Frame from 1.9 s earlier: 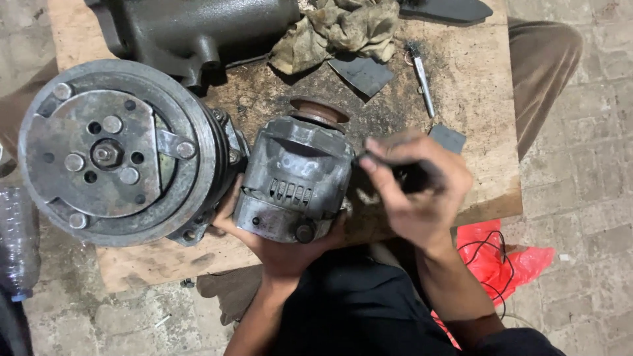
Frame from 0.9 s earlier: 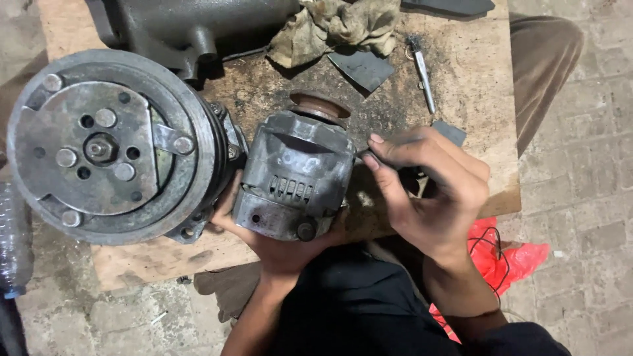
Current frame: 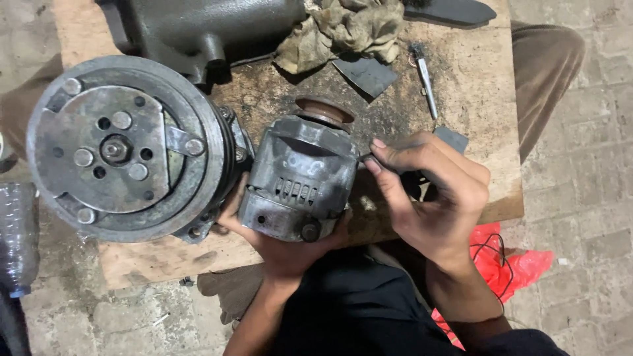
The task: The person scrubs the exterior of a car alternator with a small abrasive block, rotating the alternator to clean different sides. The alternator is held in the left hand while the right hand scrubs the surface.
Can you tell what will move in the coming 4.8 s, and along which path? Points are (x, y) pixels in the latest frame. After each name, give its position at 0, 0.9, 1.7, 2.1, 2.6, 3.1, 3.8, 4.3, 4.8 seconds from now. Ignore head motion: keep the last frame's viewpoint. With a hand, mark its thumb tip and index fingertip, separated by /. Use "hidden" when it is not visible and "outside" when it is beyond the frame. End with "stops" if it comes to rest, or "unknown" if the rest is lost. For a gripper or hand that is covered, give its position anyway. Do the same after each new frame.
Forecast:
small dark folded sandpaper piece: (368, 157) (365, 155) (366, 158) (368, 159) (367, 162) (364, 174) (362, 172) (365, 174) (368, 181)
left hand: (297, 222)/(261, 169) (334, 222)/(242, 176) (236, 214)/(257, 167) (229, 222)/(259, 169) (289, 223)/(258, 169) (344, 225)/(241, 179) (340, 223)/(241, 175) (340, 224)/(234, 180) (340, 223)/(233, 186)
right hand: (365, 157)/(379, 159) (364, 153)/(380, 159) (365, 158)/(381, 161) (365, 163)/(380, 164) (362, 162)/(381, 169) (359, 180)/(373, 179) (359, 176)/(378, 178) (358, 179)/(376, 177) (360, 184)/(377, 174)

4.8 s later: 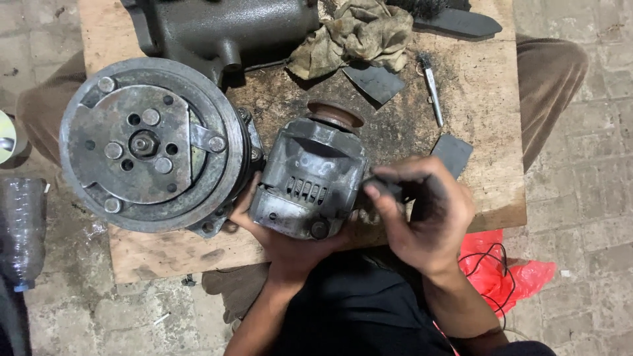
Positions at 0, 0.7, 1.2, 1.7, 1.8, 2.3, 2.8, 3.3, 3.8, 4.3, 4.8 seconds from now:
grey car alternator with rusty pulley: (311, 174) (309, 175) (307, 175) (309, 174) (310, 175) (312, 175) (319, 176) (346, 186) (315, 174) stops
small dark folded sandpaper piece: (376, 183) (373, 147) (357, 144) (352, 131) (363, 141) (355, 137) (388, 159) (402, 188) (370, 191) (351, 200) (344, 200)
left hand: (346, 225)/(244, 186) (350, 225)/(250, 182) (232, 211)/(282, 167) (231, 214)/(282, 167) (265, 210)/(273, 166) (351, 223)/(251, 185) (355, 225)/(256, 187) (359, 230)/(294, 191) (348, 225)/(260, 176) (358, 222)/(255, 193) (358, 220)/(258, 189)
right hand: (368, 186)/(385, 177) (387, 152)/(394, 139) (364, 150)/(354, 138) (360, 129)/(350, 120) (369, 140)/(359, 137) (368, 138)/(354, 126) (395, 164)/(404, 150) (412, 192)/(421, 182) (383, 201)/(384, 194) (365, 211)/(366, 199) (366, 210)/(358, 200)

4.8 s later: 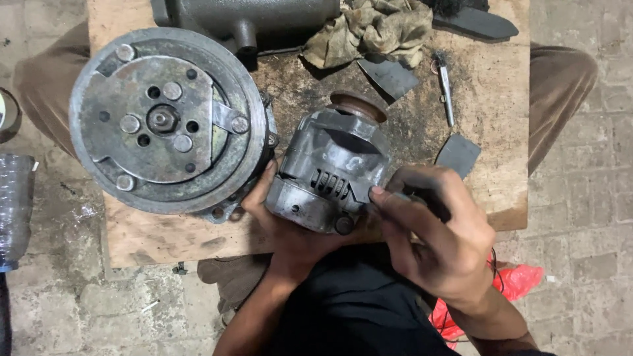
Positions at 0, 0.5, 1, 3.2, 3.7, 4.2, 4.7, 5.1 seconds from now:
small dark folded sandpaper piece: (362, 193) (359, 194) (360, 197) (368, 184) (358, 195) (368, 192) (376, 188) (356, 199)
left hand: (367, 215)/(268, 177) (371, 225)/(266, 172) (365, 227)/(265, 178) stops

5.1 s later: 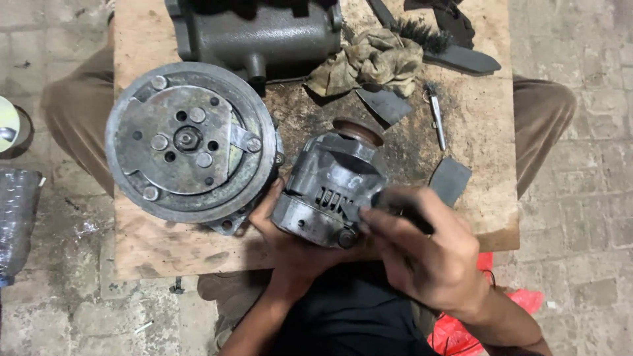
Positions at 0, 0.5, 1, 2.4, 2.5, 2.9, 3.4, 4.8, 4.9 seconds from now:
grey car alternator with rusty pulley: (332, 185) (335, 186) (334, 185) (332, 186) (330, 184) (336, 187) (338, 184) (342, 189) (344, 190)
small dark folded sandpaper piece: (354, 212) (354, 209) (357, 205) (351, 202) (360, 192) (349, 201) (345, 202) (364, 191) (350, 216)
left hand: (362, 243)/(270, 192) (364, 243)/(270, 192) (364, 245)/(278, 186) (359, 236)/(270, 190) (347, 230)/(281, 185) (361, 242)/(274, 189) (360, 244)/(273, 191) (363, 233)/(288, 197) (366, 238)/(296, 193)
right hand: (381, 217)/(373, 202) (376, 216)/(369, 201) (377, 215)/(373, 203) (377, 210)/(368, 196) (374, 211)/(367, 197) (361, 208)/(364, 194) (366, 210)/(359, 198) (385, 209)/(376, 194) (375, 224)/(366, 207)

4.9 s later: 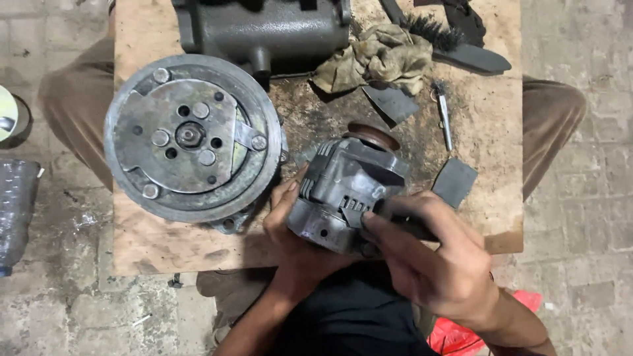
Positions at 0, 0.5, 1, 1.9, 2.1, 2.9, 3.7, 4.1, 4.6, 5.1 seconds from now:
grey car alternator with rusty pulley: (349, 190) (343, 188) (346, 189) (356, 192) (362, 193) (364, 196) (362, 194) (344, 190) (331, 184) (329, 185)
small dark folded sandpaper piece: (355, 218) (367, 211) (373, 198) (372, 208) (368, 218) (372, 213) (406, 213) (422, 186) (404, 178) (401, 180)
left hand: (370, 239)/(299, 192) (366, 244)/(290, 184) (372, 244)/(306, 177) (367, 235)/(303, 193) (368, 241)/(308, 195) (370, 240)/(313, 196) (370, 239)/(308, 191) (377, 239)/(299, 193) (365, 230)/(271, 180) (264, 213)/(293, 172)
right hand: (381, 227)/(372, 208) (389, 222)/(386, 208) (396, 215)/(385, 200) (402, 229)/(384, 212) (396, 237)/(384, 216) (400, 237)/(386, 217) (424, 218)/(421, 212) (430, 186)/(436, 184) (405, 180)/(415, 178) (406, 181)/(413, 178)

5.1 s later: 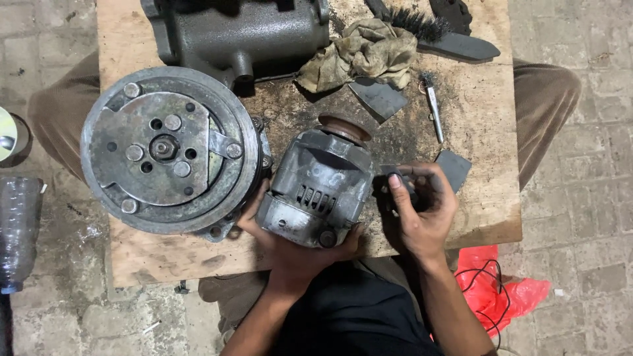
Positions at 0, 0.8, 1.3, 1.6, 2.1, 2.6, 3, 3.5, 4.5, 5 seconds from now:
grey car alternator with rusty pulley: (318, 185) (328, 186) (338, 194) (317, 179) (315, 183) stops
small dark folded sandpaper piece: (391, 175) (381, 204) (398, 200) (405, 187) (401, 184) (384, 181) (387, 168) (383, 180) stops
left hand: (252, 217)/(282, 174) (361, 232)/(284, 183) (369, 246)/(283, 183) (355, 224)/(265, 190) (327, 224)/(276, 178) (355, 227)/(255, 189) (354, 231)/(264, 183) (352, 230)/(267, 181) (350, 233)/(274, 179) (353, 231)/(261, 184)
right hand: (395, 176)/(402, 172) (390, 209)/(400, 204) (407, 207)/(414, 200) (413, 197)/(418, 191) (406, 190)/(417, 181) (405, 193)/(391, 179) (409, 192)/(394, 172) stops

